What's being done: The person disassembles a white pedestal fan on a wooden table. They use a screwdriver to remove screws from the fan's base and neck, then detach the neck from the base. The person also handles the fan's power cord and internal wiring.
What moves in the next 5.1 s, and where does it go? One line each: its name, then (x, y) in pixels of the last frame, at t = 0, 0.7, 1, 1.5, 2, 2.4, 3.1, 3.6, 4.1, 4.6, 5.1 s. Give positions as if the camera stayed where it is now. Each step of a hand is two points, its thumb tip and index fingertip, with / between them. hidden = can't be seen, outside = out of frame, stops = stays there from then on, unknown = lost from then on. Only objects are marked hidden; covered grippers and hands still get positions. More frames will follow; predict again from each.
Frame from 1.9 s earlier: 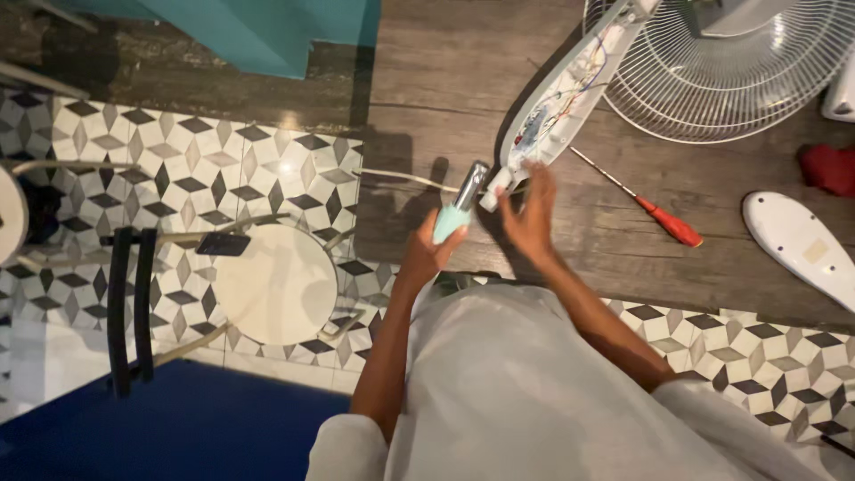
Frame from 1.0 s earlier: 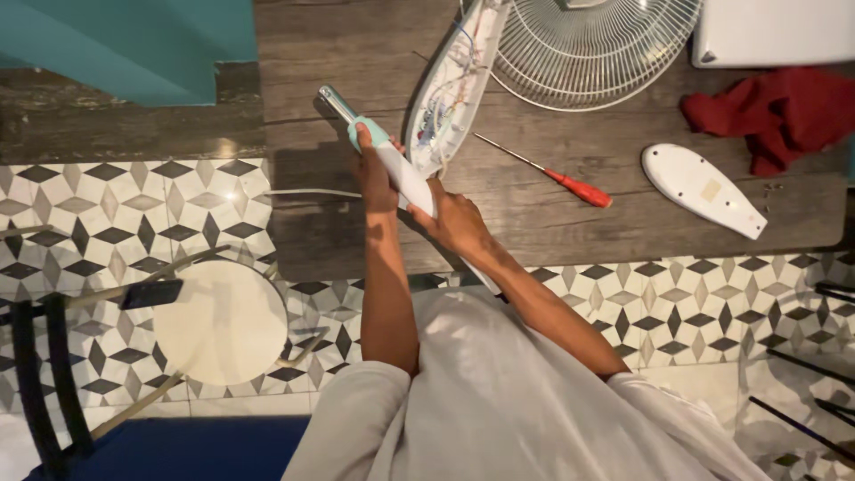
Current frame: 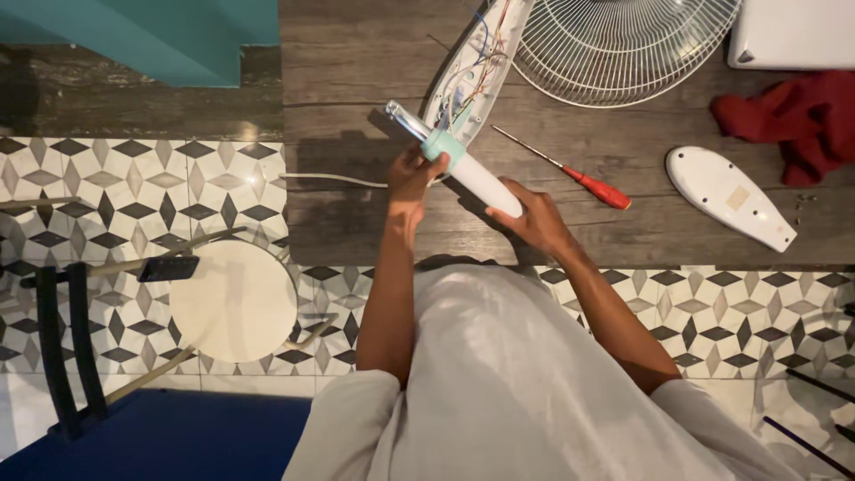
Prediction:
white fan pole with chrome tube: (478, 180) (451, 227) (451, 221) (467, 221) (473, 187) (487, 199) (470, 190) (466, 187) (475, 204) (477, 209) (470, 207)
mint green collar nut: (442, 148) (414, 208) (412, 202) (429, 198) (446, 154) (457, 166) (444, 154) (432, 153) (433, 174) (436, 179) (427, 182)
left hand: (448, 152)/(439, 136) (359, 157)/(410, 128) (357, 138)/(430, 119) (366, 145)/(430, 127) (397, 149)/(434, 133) (424, 164)/(429, 136) (443, 170)/(435, 142) (441, 170)/(432, 139) (444, 174)/(431, 158) (450, 180)/(441, 162) (436, 193)/(423, 166)
right hand: (489, 213)/(498, 179) (462, 249)/(466, 216) (459, 243)/(470, 214) (473, 243)/(485, 215) (475, 213)/(493, 199) (490, 223)/(505, 209) (471, 213)/(488, 202) (464, 212)/(480, 192) (475, 224)/(493, 203) (477, 228)/(494, 206) (471, 227)/(488, 203)

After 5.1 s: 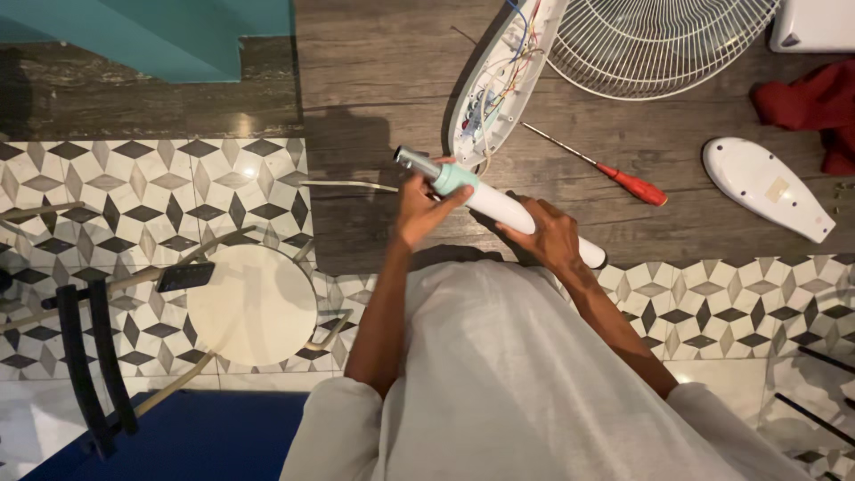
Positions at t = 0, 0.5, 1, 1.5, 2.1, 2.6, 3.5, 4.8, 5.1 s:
white fan pole with chrome tube: (500, 207) (501, 203) (486, 188) (540, 159) (539, 183) (583, 190) (849, 235) outside outside
mint green collar nut: (456, 183) (462, 175) (463, 155) (547, 124) (596, 91) (601, 86) (749, 203) (797, 163) (816, 135)
red cloth: (812, 112) (812, 112) (812, 112) (812, 112) (812, 112) (812, 112) (812, 112) (809, 128) (825, 124)
left hand: (467, 194)/(451, 166) (462, 198)/(455, 147) (469, 157)/(461, 115) (506, 151)/(491, 104) (612, 134)/(559, 58) (584, 102)/(564, 52) (750, 218)/(722, 196) (777, 180)/(786, 156) (796, 151)/(809, 119)
right hand: (502, 227)/(518, 202) (501, 223)/(519, 199) (480, 215)/(499, 192) (516, 160)/(520, 153) (515, 171)/(529, 155) (580, 185)/(587, 169) outside outside outside

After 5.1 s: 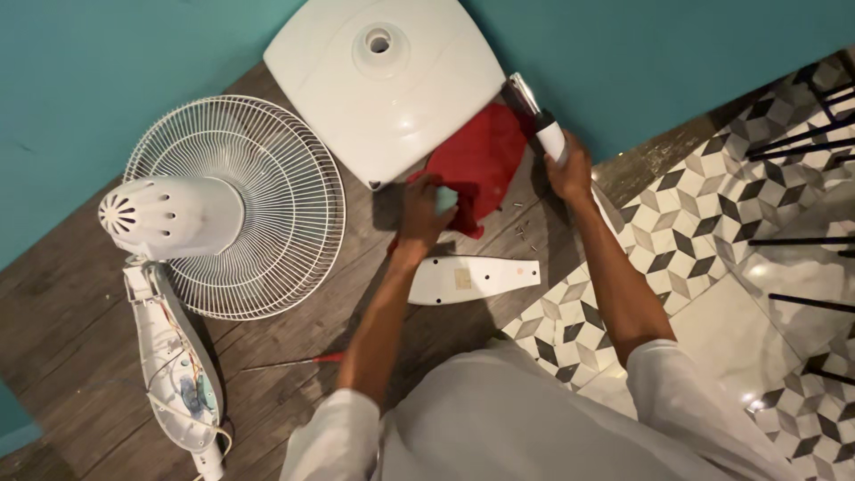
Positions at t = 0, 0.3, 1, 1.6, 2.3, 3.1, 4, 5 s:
white fan pole with chrome tube: (564, 158) (571, 168) (566, 179) stops
mint green collar nut: (445, 200) (392, 212) (439, 226) (497, 215) stops
red cloth: (474, 160) (426, 178) (398, 179) (389, 157) stops
white oval neck cover plate: (468, 279) (468, 279) (468, 279) (461, 299) (456, 282) (466, 280) (385, 293) (385, 293)
white fan neck housing: (178, 363) (178, 363) (178, 363) (178, 363) (178, 363) (178, 363) (177, 383) (222, 386)
mint green control panel insert: (208, 391) (208, 391) (208, 391) (208, 391) (208, 391) (208, 391) (198, 416) (225, 420)
left hand: (453, 211)/(439, 184) (409, 214)/(383, 191) (434, 225)/(424, 214) (511, 259)/(496, 223) (393, 360)/(392, 354) (286, 417)/(284, 409) (215, 460)/(187, 456) outside/(196, 468)
right hand: (546, 154)/(560, 126) (544, 153)/(560, 126) (551, 243)/(557, 225) (519, 299)/(524, 284) (455, 303)/(457, 259) (454, 267)/(488, 241) (253, 384)/(250, 361) (225, 321)/(237, 294)

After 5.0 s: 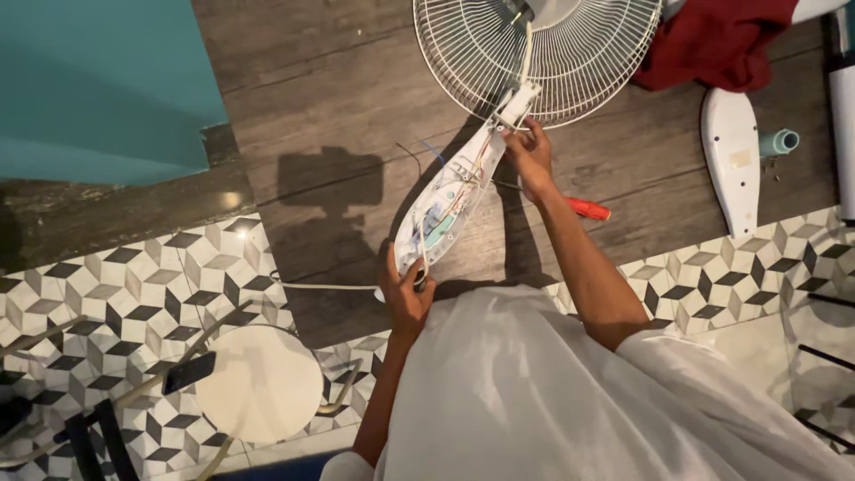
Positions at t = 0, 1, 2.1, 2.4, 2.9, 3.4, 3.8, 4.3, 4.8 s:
white fan neck housing: (450, 198) (447, 186) (455, 198) (455, 198) (455, 198) (460, 198) (453, 223) (450, 260) (454, 273)
white power cord: (329, 287) (329, 287) (395, 210) (383, 172) (373, 188) (372, 196) stops
blue switch assembly with wires: (433, 219) (435, 219) (492, 129) (513, 143) (519, 145) (519, 128) (504, 168) (474, 181) (487, 189)
mint green control panel insert: (441, 231) hidden (438, 236) (438, 236) (438, 236) (446, 228) (443, 260) (445, 292) (447, 318)
left hand: (430, 279)/(421, 260) (403, 274)/(397, 263) (412, 212)/(404, 208) (456, 138)/(460, 131) (441, 156)/(433, 139) (417, 235)/(405, 222) (415, 276)/(413, 261) (432, 320)/(419, 294) (437, 343)/(423, 302)
right hand: (504, 132)/(517, 114) (441, 231)/(429, 208) (495, 133)/(493, 118) (530, 146)/(524, 126) (544, 153)/(532, 134) (524, 138)/(531, 113) (498, 177)/(506, 150) (487, 204)/(486, 177) (449, 300)/(436, 289)

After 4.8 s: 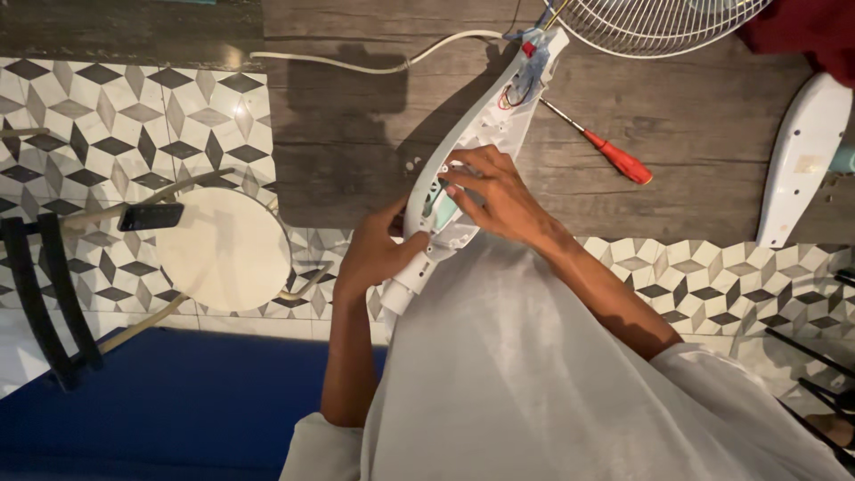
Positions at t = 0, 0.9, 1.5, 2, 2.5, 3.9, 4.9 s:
white fan neck housing: (470, 160) (456, 169) (477, 155) (475, 145) (482, 140) (490, 139) (491, 136)
mint green control panel insert: (446, 208) (436, 207) (453, 193) (457, 180) (467, 177) stops
left hand: (425, 237)/(422, 191) (416, 229)/(408, 184) (436, 214)/(419, 177) (458, 185)/(426, 161) (463, 182)/(436, 171) (449, 177)/(440, 162) (450, 175)/(441, 172)
right hand: (451, 196)/(441, 180) (448, 206)/(472, 162) (475, 195)/(472, 182) (474, 194)/(473, 183) (480, 191)/(477, 175) (490, 188)/(487, 170) (488, 189)/(488, 171)

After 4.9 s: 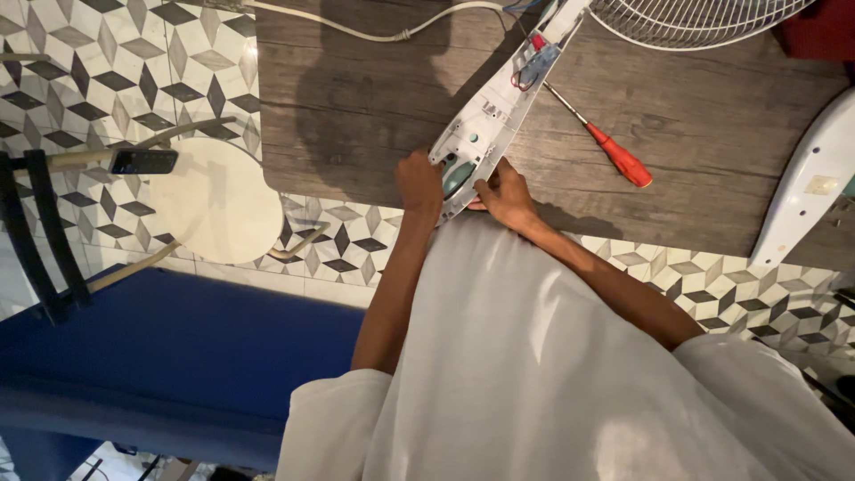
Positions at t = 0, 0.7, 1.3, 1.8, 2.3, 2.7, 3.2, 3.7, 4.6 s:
white fan neck housing: (485, 128) (479, 138) (479, 142) (483, 149) stops
left hand: (441, 164)/(432, 160) (424, 197)/(427, 186) (432, 162)/(454, 170) (430, 161)/(458, 169) (457, 183)/(473, 180) (462, 180)/(480, 178) (458, 179)/(476, 174) (459, 177)/(483, 176) (434, 167)/(460, 178)
right hand: (478, 183)/(480, 165) (486, 178)/(483, 162) (490, 180)/(485, 161) (494, 185)/(497, 163) (497, 182)/(503, 165) (497, 181)/(503, 166) (496, 182)/(502, 169) (496, 184)/(498, 168) (489, 131)/(486, 129)

